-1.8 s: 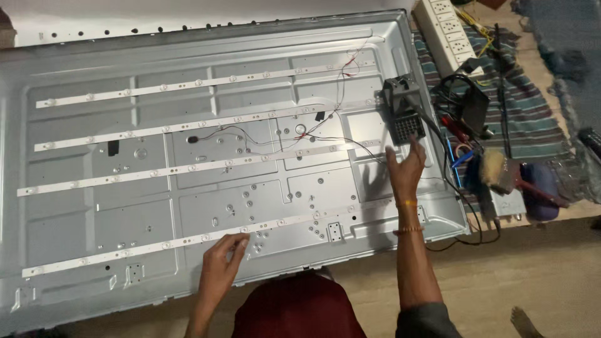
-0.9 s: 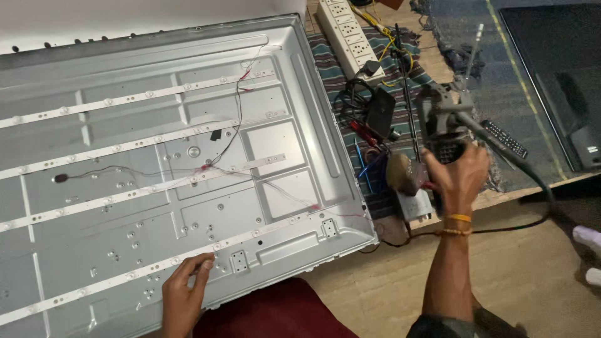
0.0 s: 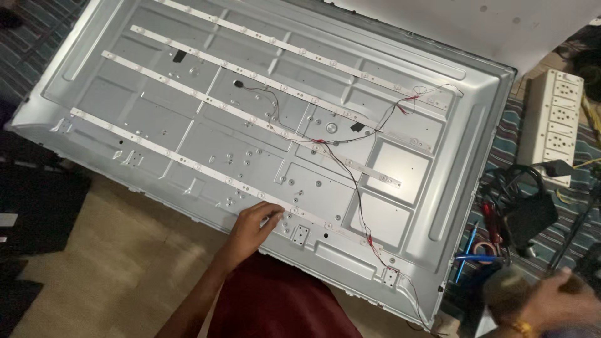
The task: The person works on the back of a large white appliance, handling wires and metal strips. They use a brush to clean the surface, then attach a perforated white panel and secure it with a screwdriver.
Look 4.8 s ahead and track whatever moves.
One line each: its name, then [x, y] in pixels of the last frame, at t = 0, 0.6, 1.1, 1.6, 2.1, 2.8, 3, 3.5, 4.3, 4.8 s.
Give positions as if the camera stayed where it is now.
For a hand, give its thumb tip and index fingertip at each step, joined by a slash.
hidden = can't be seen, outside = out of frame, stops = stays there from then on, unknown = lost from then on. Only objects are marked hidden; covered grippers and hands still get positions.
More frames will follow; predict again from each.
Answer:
white LED strip: [249, 116] [249, 116] [231, 103] [199, 169] [199, 171] [178, 170] [155, 166] [139, 182] [178, 135] [255, 80]
white LED strip: [230, 181] [230, 181] [230, 181] [230, 181] [230, 181] [187, 179] [163, 176] [143, 189] [186, 144] [262, 88]
red and black wire harness: [321, 142] [321, 142] [321, 142] [321, 142] [321, 142] [321, 142] [321, 142] [321, 142] [340, 175] [324, 168]
left hand: [280, 216]/[282, 210] [217, 115]/[220, 96] [218, 100]/[222, 94] [180, 169]/[186, 160] [185, 175]/[192, 162] [159, 169]/[164, 156] [117, 164]/[129, 148] [65, 155]/[74, 148] [111, 110]/[112, 101] [240, 87]/[241, 73]
right hand: [586, 276]/[598, 284] [306, 149]/[308, 134] [310, 139]/[312, 131] [285, 215]/[283, 200] [275, 217]/[281, 204] [256, 222]/[270, 211] [243, 227]/[262, 212] [241, 236]/[291, 201] [427, 269]/[417, 282] [306, 137]/[321, 90]

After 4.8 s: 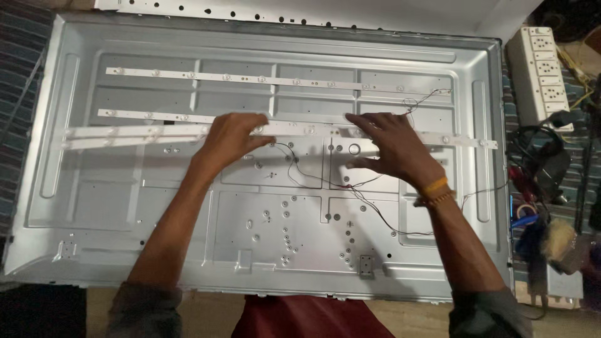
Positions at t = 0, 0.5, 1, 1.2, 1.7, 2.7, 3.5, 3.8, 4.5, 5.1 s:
white LED strip: [277, 129] [284, 116] [282, 100] [289, 69] [283, 73] [272, 70] [249, 59] [240, 64] [219, 60] [294, 56]
white LED strip: [277, 131] [284, 118] [282, 101] [289, 70] [283, 74] [273, 71] [248, 61] [239, 66] [218, 63] [293, 60]
white LED strip: [277, 123] [277, 123] [280, 99] [287, 68] [284, 69] [278, 66] [254, 58] [245, 64] [224, 61] [302, 59]
white LED strip: [280, 81] [280, 81] [280, 81] [280, 81] [283, 72] [274, 71] [250, 61] [241, 67] [220, 64] [297, 61]
red and black wire harness: [349, 187] [349, 187] [349, 187] [349, 187] [349, 187] [351, 151] [352, 143] [356, 136] [370, 133] [385, 152]
left hand: [271, 143]/[264, 128] [272, 122]/[271, 109] [269, 112]/[268, 93] [268, 75]/[270, 64] [265, 78]/[268, 68] [281, 86]/[277, 76] [257, 78]/[249, 64] [252, 83]/[245, 76] [226, 80]/[220, 72] [297, 81]/[290, 75]
right hand: [355, 168]/[355, 120] [329, 132]/[330, 117] [333, 112]/[335, 96] [339, 86]/[344, 73] [332, 84]/[335, 71] [397, 106]/[409, 109] [403, 108]/[398, 107] [419, 108]/[413, 106] [444, 126]/[437, 125] [372, 77]/[371, 62]

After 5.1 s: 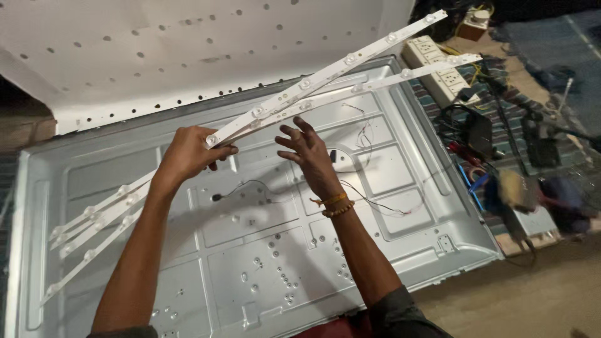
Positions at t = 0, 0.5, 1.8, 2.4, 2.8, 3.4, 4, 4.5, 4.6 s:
white LED strip: [225, 134] [360, 167] outside hidden hidden hidden hidden hidden hidden
white LED strip: [225, 138] [359, 171] outside hidden hidden hidden hidden hidden hidden
white LED strip: [225, 139] [358, 173] outside hidden hidden hidden hidden hidden hidden
white LED strip: [225, 140] [360, 175] outside hidden hidden hidden hidden hidden hidden
left hand: [236, 153]/[229, 150] [354, 190]/[343, 173] [523, 292]/[513, 289] [528, 256]/[517, 256] [504, 258]/[491, 257] [369, 289]/[364, 285] [270, 290]/[265, 289] [267, 282]/[261, 289] [267, 281]/[260, 288]
right hand: [294, 129]/[292, 116] [437, 131]/[426, 137] outside [556, 114]/[576, 103] unknown

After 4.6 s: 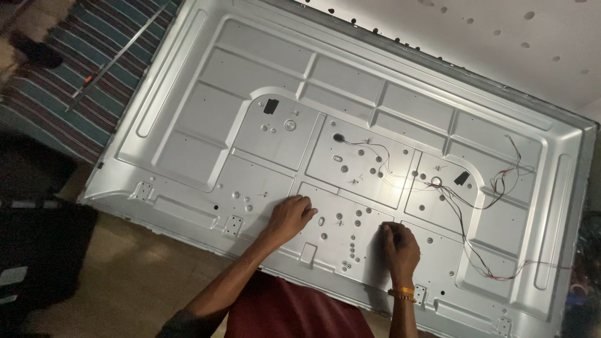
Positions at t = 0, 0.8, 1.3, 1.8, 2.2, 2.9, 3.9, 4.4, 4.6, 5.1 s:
red and black wire harness: [439, 185] [439, 185] [439, 185] [447, 170] [483, 115] [213, 53] [192, 57] [183, 32] [178, 10] [168, 57]
left hand: [316, 210]/[306, 211] [311, 196]/[299, 201] [310, 196]/[298, 200] [310, 198]/[300, 201] [313, 168]/[306, 153] [210, 33]/[219, 39] [206, 57]/[207, 58] [193, 45]/outside [151, 11]/outside outside
right hand: [387, 227]/[387, 225] [386, 219]/[387, 217] [404, 214]/[402, 210] [457, 174]/[442, 177] [479, 105]/[471, 103] [310, 128]/[316, 118] [331, 170]/[332, 164] stops

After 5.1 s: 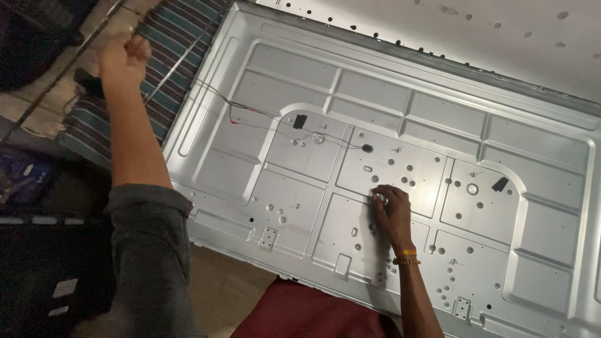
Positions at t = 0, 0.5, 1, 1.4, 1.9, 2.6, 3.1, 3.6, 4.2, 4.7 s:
red and black wire harness: [221, 98] [243, 112] [243, 112] [243, 112] [243, 112] [243, 112] [243, 112] [243, 112] [243, 112] [250, 115]
white perforated reflector sheet: [460, 36] [460, 36] [460, 36] [460, 36] outside outside [455, 83] [421, 108] [436, 113] [434, 110]
left hand: [125, 33]/[127, 38] [122, 64]/[127, 71] [278, 134]/[278, 132] [356, 196]/[353, 192] [364, 176]/[362, 176] [375, 0]/outside [310, 81]/[320, 75] [330, 131]/[341, 121] [321, 148]/[323, 125] [295, 134]/[291, 116]
right hand: [375, 198]/[375, 190] [376, 199]/[377, 191] [405, 186]/[407, 177] outside unknown

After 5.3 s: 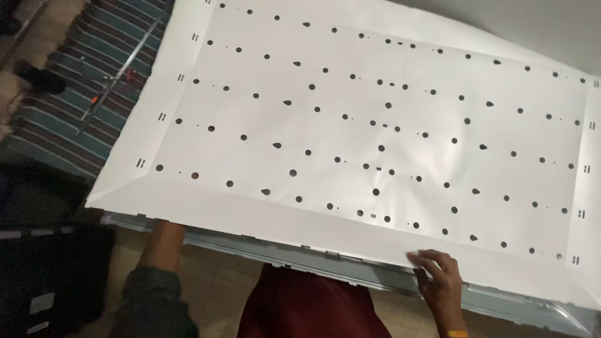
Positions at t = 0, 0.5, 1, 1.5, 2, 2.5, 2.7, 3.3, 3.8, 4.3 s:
white perforated reflector sheet: [383, 127] [386, 132] [368, 151] [373, 154] [365, 151] [377, 163] [375, 167] [376, 163] [377, 158] [370, 158]
left hand: [195, 153]/[190, 141] [183, 165]/[174, 156] [150, 222]/[142, 215] [158, 233]/[152, 230] [152, 235]/[149, 230] [179, 224]/[172, 218] [185, 218]/[178, 214] [166, 225]/[160, 224] [160, 241]/[151, 240] [149, 238]/[151, 237]
right hand: [414, 262]/[411, 252] [424, 268]/[423, 260] [390, 288]/[390, 276] [407, 302]/[412, 279] [429, 305]/[426, 281] [438, 323]/[446, 309] outside/[494, 317] [510, 334]/[507, 307] [489, 321]/[493, 302] [476, 318]/[483, 295]

